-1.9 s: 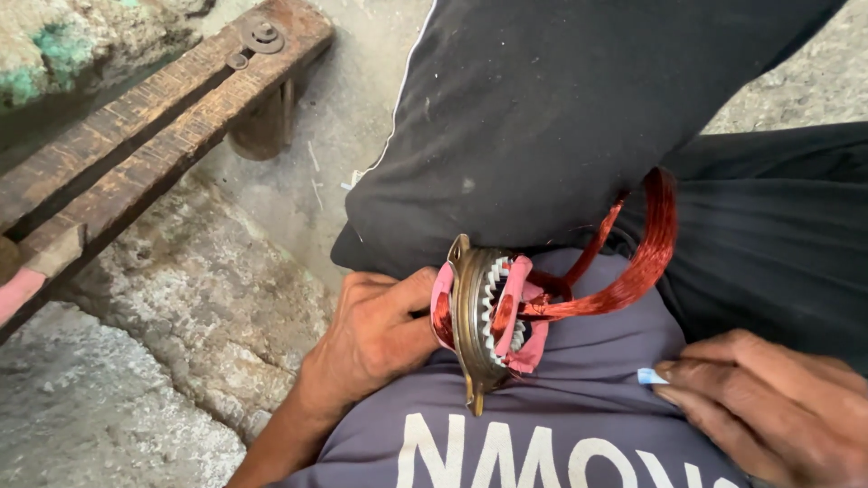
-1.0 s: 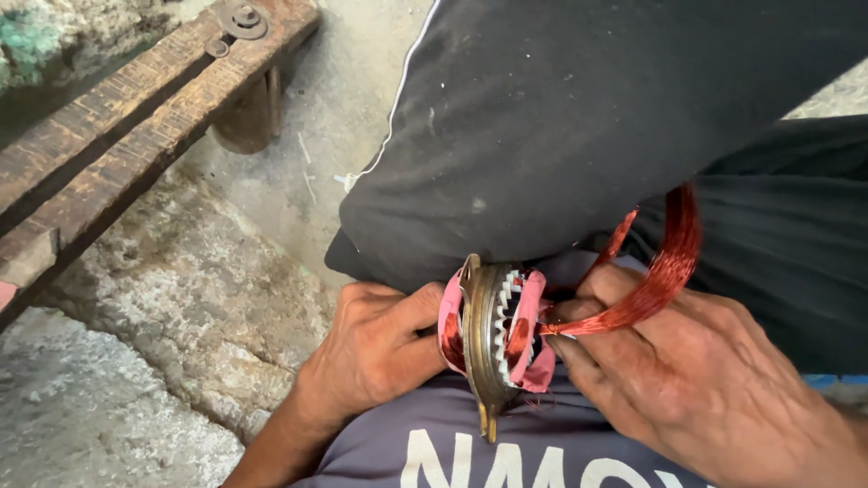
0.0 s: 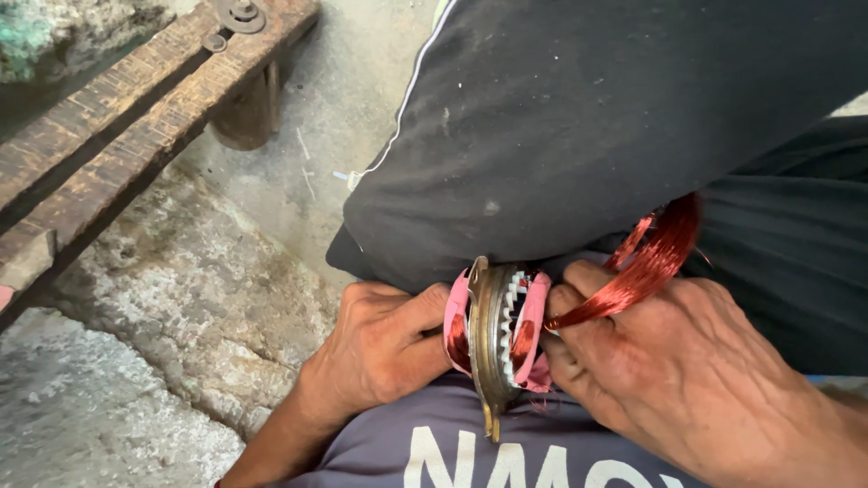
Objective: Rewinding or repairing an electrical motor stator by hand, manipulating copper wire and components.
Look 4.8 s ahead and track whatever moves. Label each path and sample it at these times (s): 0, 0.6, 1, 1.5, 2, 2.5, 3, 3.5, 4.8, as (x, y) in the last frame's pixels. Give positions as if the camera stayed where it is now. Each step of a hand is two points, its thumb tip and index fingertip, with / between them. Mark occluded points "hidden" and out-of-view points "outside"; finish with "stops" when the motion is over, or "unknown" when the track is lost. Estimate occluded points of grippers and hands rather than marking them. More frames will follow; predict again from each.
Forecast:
metal motor stator with pink-wrapped windings: (496, 335) (498, 335) (504, 335) (505, 335) (503, 340) (501, 340) (503, 337) (521, 342) (507, 345)
red copper wire coil: (656, 264) (657, 266) (680, 284) (678, 278) (658, 274) (666, 283) (655, 273) (691, 273) (694, 289)
left hand: (462, 348)/(461, 329) (462, 346)/(459, 330) (466, 347)/(463, 331) (466, 348)/(469, 328) (472, 352)/(475, 326) (482, 356)/(489, 322) (465, 352)/(477, 343) (481, 371)/(491, 362) (484, 351)/(463, 362)
right hand: (551, 365)/(573, 338) (555, 363)/(557, 330) (587, 371)/(575, 334) (598, 364)/(577, 331) (594, 365)/(582, 340) (596, 366)/(579, 338) (611, 363)/(614, 318) (603, 352)/(628, 308) (590, 328)/(609, 321)

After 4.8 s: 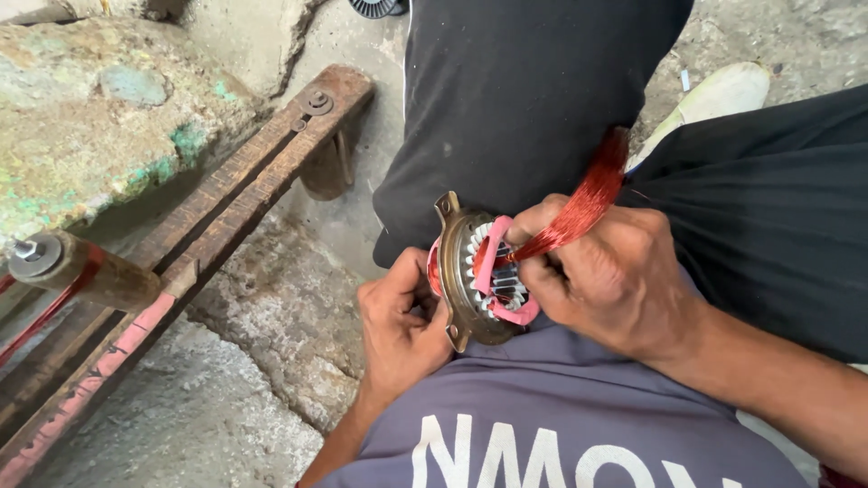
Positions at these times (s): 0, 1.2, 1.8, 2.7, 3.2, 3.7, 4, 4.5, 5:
metal motor stator with pink-wrapped windings: (479, 277) (476, 280) (487, 278) (484, 281) (495, 275) (497, 278) (488, 296) stops
red copper wire coil: (591, 197) (574, 204) (572, 190) (531, 280) (586, 243) (653, 198) hidden hidden hidden
left hand: (460, 281)/(444, 290) (458, 289)/(450, 260) (475, 293)/(461, 265) (473, 298)/(459, 270) (473, 288)/(461, 279) (457, 283)/(451, 259) (459, 299)/(444, 293) (466, 288)/(448, 273) (470, 297)/(450, 285)
right hand: (526, 244)/(527, 227) (528, 293)/(508, 240) (532, 254)/(534, 231) (564, 288)/(545, 268) (577, 281)/(557, 261) (541, 278)/(553, 266) (556, 311)/(555, 281) (569, 287)/(569, 277) (561, 283)/(554, 274)

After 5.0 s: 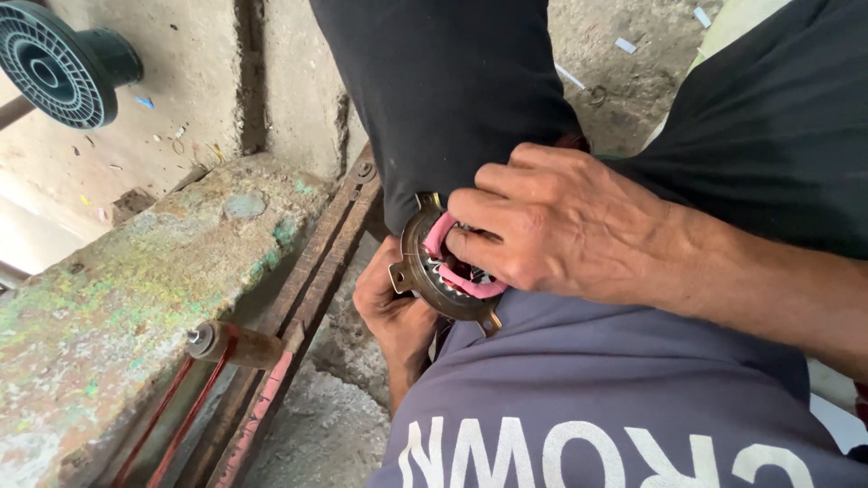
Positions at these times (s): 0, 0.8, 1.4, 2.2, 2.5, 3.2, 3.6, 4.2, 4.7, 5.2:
left hand: (452, 271)/(430, 266) (455, 264)/(439, 252) (443, 233)/(432, 225) (466, 267)/(443, 255) (465, 267)/(440, 259) (476, 285)/(454, 263) (487, 279)/(462, 258) (484, 277)/(461, 259) (481, 277)/(454, 253) (476, 267)/(453, 253)
right hand: (483, 231)/(477, 226) (488, 219)/(486, 217) (494, 224)/(516, 225) (498, 234)/(510, 226) (500, 242)/(505, 230) (487, 239)/(499, 227) (495, 233)/(498, 230) (493, 241)/(490, 228) (499, 234)/(504, 226) (489, 235)/(494, 223)

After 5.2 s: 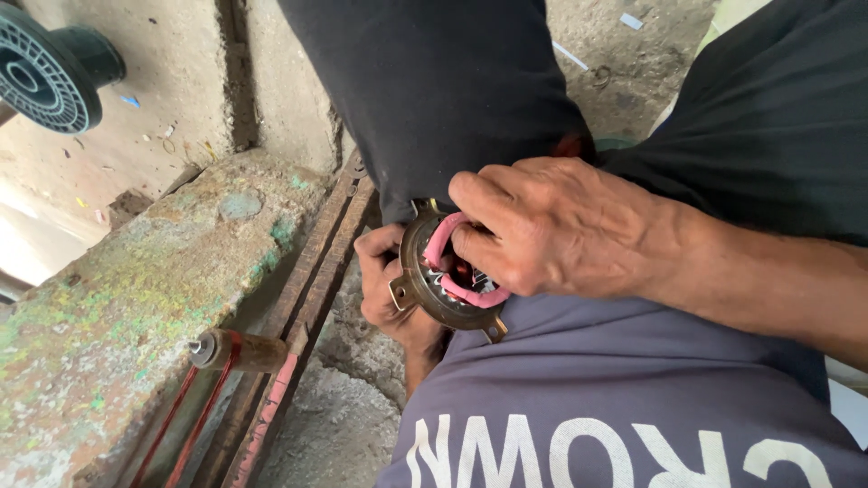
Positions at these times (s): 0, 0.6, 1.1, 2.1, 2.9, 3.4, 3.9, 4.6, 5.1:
metal motor stator with pink-wrapped windings: (452, 271) (452, 270) (451, 270) (456, 269) (459, 275) (457, 275) (457, 274) (458, 278) (441, 299)
red copper wire coil: (570, 145) (568, 149) (564, 147) (569, 149) (571, 150) (566, 153) (570, 151) (533, 238) (499, 317)
left hand: (472, 263)/(447, 250) (464, 261)/(442, 251) (484, 253)/(453, 241) (464, 266)/(443, 251) (463, 270)/(439, 248) (461, 268)/(438, 249) (463, 269)/(442, 254) (453, 270)/(385, 215) (446, 269)/(419, 227)
right hand: (482, 231)/(487, 219) (484, 233)/(493, 222) (480, 233)/(480, 224) (486, 235)/(492, 224) (489, 235)/(487, 222) (485, 243)/(493, 230) (483, 232)/(500, 227) (480, 232)/(481, 218) (455, 282)/(467, 252)

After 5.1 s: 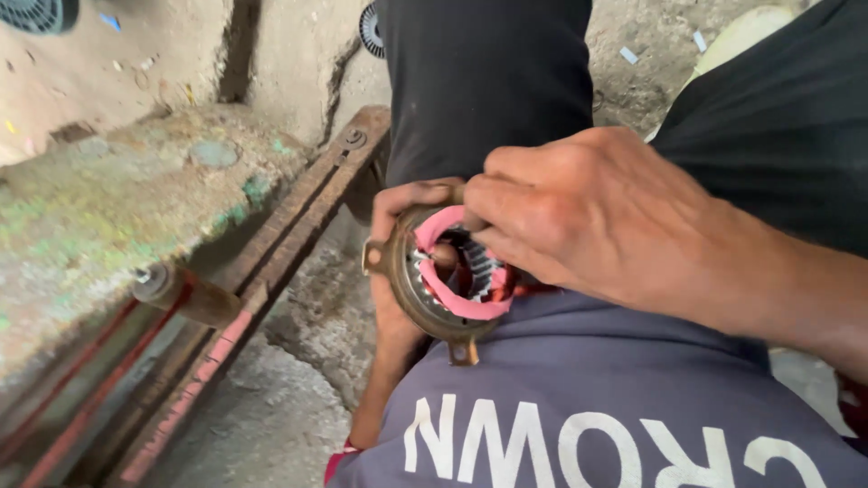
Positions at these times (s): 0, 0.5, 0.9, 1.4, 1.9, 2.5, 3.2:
metal motor stator with pink-wrapped windings: (448, 271) (461, 275) (448, 274) (457, 268) (460, 268) (465, 268) (457, 266)
red copper wire coil: (522, 287) (520, 298) (504, 307) (510, 303) (520, 298) (531, 295) (534, 292)
left hand: (459, 240)/(437, 194) (468, 259)/(460, 210) (452, 268)/(449, 203) (461, 262)/(457, 201) (456, 257)/(458, 199) (457, 255)/(461, 195) (474, 285)/(461, 195)
right hand: (481, 246)/(500, 217) (486, 251)/(476, 227) (481, 255)/(463, 233) (476, 259)/(462, 229) (501, 240)/(477, 224) (494, 239)/(505, 217) (496, 240)/(509, 217)

